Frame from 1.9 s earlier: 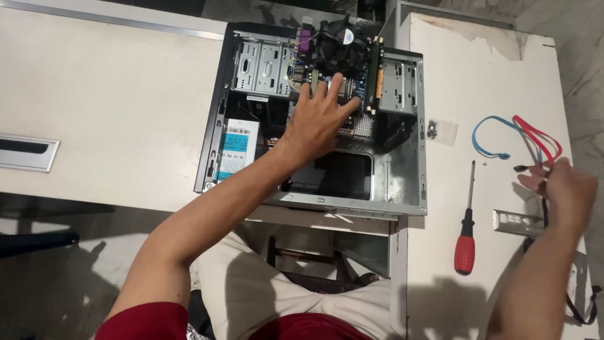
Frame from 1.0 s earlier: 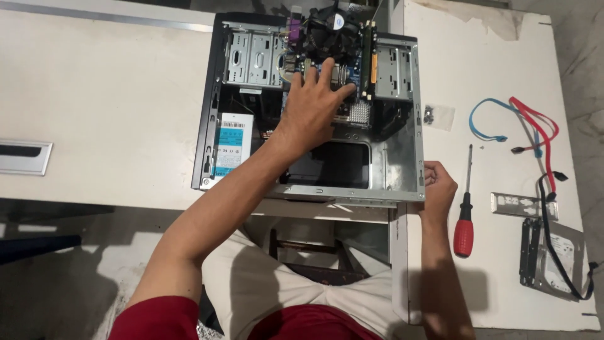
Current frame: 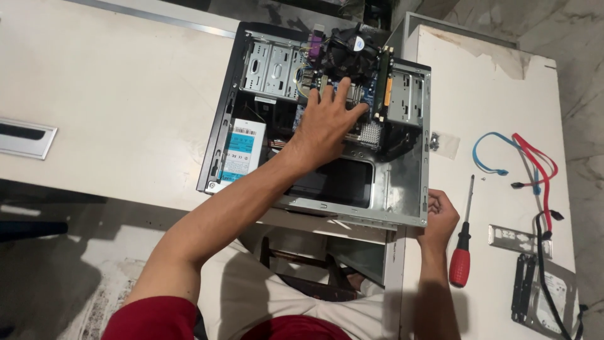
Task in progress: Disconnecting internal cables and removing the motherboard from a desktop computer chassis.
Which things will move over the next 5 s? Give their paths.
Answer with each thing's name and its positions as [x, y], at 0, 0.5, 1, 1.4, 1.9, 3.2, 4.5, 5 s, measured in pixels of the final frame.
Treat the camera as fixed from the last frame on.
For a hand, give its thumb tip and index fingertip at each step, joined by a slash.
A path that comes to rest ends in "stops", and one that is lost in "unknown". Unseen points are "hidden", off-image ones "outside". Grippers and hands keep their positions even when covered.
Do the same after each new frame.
thin green, blue and yellow fan wires: [301, 83] [301, 83] [320, 89] [335, 94] [335, 94] [363, 77] [352, 119] [350, 121]
left hand: [332, 138]/[361, 105] [358, 141]/[367, 97] [343, 102]/[363, 86] [334, 84]/[345, 67] [331, 62]/[325, 58] [320, 68]/[335, 39] [313, 119]/[322, 117] [312, 122]/[323, 118]
right hand: [424, 202]/[420, 192] [431, 197]/[429, 193] [429, 139]/[426, 131] [340, 105]/[340, 100] [342, 98]/[352, 90] [363, 88]/[370, 78] [338, 98]/[344, 91] [343, 106]/[342, 99]

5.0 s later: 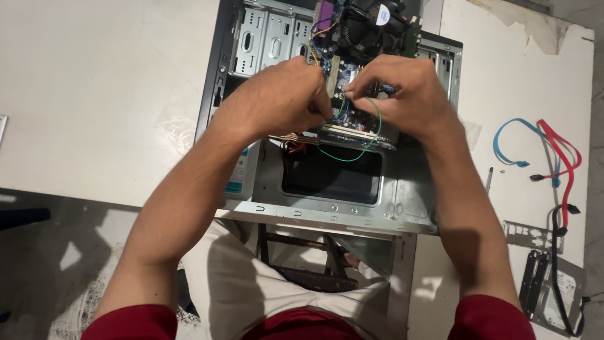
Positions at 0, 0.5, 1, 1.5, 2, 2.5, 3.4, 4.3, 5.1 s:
left hand: [315, 119]/[327, 115] [314, 121]/[330, 117] [315, 122]/[328, 117] [311, 121]/[328, 121] [314, 122]/[327, 120] [315, 123]/[327, 119] [313, 124]/[325, 120] [313, 122]/[326, 120] [320, 114]/[335, 101]

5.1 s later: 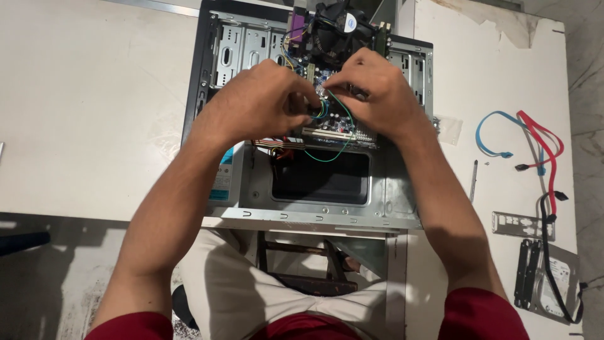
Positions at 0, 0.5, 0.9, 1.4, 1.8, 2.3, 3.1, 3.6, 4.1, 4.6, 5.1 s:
motherboard with black CPU fan: [336, 80] [336, 80] [336, 80] [336, 80] [336, 80] [337, 80] [343, 80] [365, 119] [370, 135] [452, 145] [523, 149]
thin green, blue and yellow fan wires: [332, 115] [329, 117] [326, 118] [316, 102] [301, 114] [301, 114] [301, 114] [301, 114] [301, 114] hidden hidden
left hand: [299, 119]/[312, 105] [298, 121]/[300, 118] [297, 119]/[301, 113] [305, 87]/[305, 78] [278, 65]/[305, 56] [290, 48]/[276, 32] [300, 56]/[295, 55] [332, 104]/[324, 97] [342, 115]/[338, 108] [351, 102]/[379, 86] [332, 71]/[358, 70]
right hand: [333, 95]/[327, 85] [321, 100]/[323, 95] [332, 100]/[324, 97] [353, 94]/[321, 82] [398, 64]/[386, 50] [371, 109]/[369, 129] [378, 123]/[394, 103] [407, 163]/[397, 136] [416, 148]/[390, 140] [486, 170]/[483, 157] [555, 167]/[539, 165]

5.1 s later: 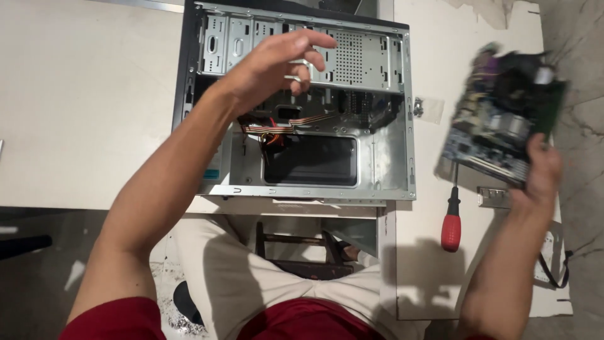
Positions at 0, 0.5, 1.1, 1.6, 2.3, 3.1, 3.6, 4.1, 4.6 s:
motherboard with black CPU fan: [503, 118] [446, 105] [437, 111] stops
silver metal I/O shield plate: [504, 198] [504, 198] [504, 198] [505, 195] [484, 181] [459, 174] [320, 84] [342, 84] [338, 86]
left hand: [304, 44]/[334, 46] [308, 51]/[326, 45] [304, 55]/[320, 48] [308, 147]/[290, 143] [291, 194]/[278, 186] [334, 161]/[333, 97] [282, 42]/[286, 47] [290, 44]/[290, 33] [301, 64]/[306, 40]
right hand: [538, 136]/[524, 136] [467, 114]/[459, 117] [456, 122]/[472, 142] [498, 213]/[499, 191] [469, 191]/[475, 171] [416, 110]/[425, 89] [337, 75]/[334, 66] [361, 48]/[374, 18] [371, 52]/[354, 43]

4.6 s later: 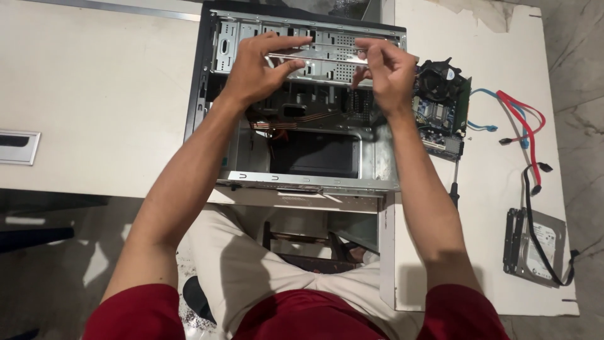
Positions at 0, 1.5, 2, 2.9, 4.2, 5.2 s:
silver metal I/O shield plate: [323, 55] [317, 75] [311, 116] [284, 149] hidden hidden
left hand: [305, 63]/[309, 41] [294, 60]/[297, 60] [295, 128]/[289, 128] [279, 139]/[298, 132] [270, 162]/[269, 155] [264, 187]/[262, 180]
right hand: [368, 49]/[354, 44] [339, 89]/[334, 82] [332, 128]/[330, 133] [294, 175]/[295, 170] [294, 188]/[298, 181] [319, 183]/[318, 188]

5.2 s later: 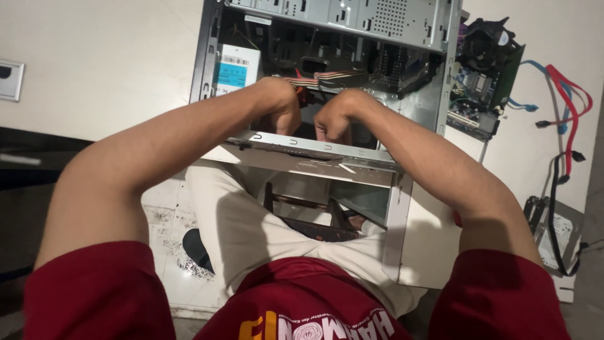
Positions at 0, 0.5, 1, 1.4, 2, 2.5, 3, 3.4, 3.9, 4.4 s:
left hand: [272, 149]/[269, 142] [280, 145]/[271, 137] [285, 135]/[279, 119] [283, 132]/[279, 120] [284, 136]/[280, 125] [286, 139]/[281, 130] [290, 138]/[282, 133] [292, 137]/[282, 134] [289, 132]/[279, 133] [295, 131]/[284, 136]
right hand: [331, 151]/[329, 156] [322, 151]/[331, 151] [334, 138]/[339, 134] [335, 137]/[328, 137] [330, 145]/[324, 139] [331, 148]/[325, 143] [331, 149]/[328, 143] [321, 147]/[322, 145] [330, 151]/[323, 154] [325, 153]/[321, 155]

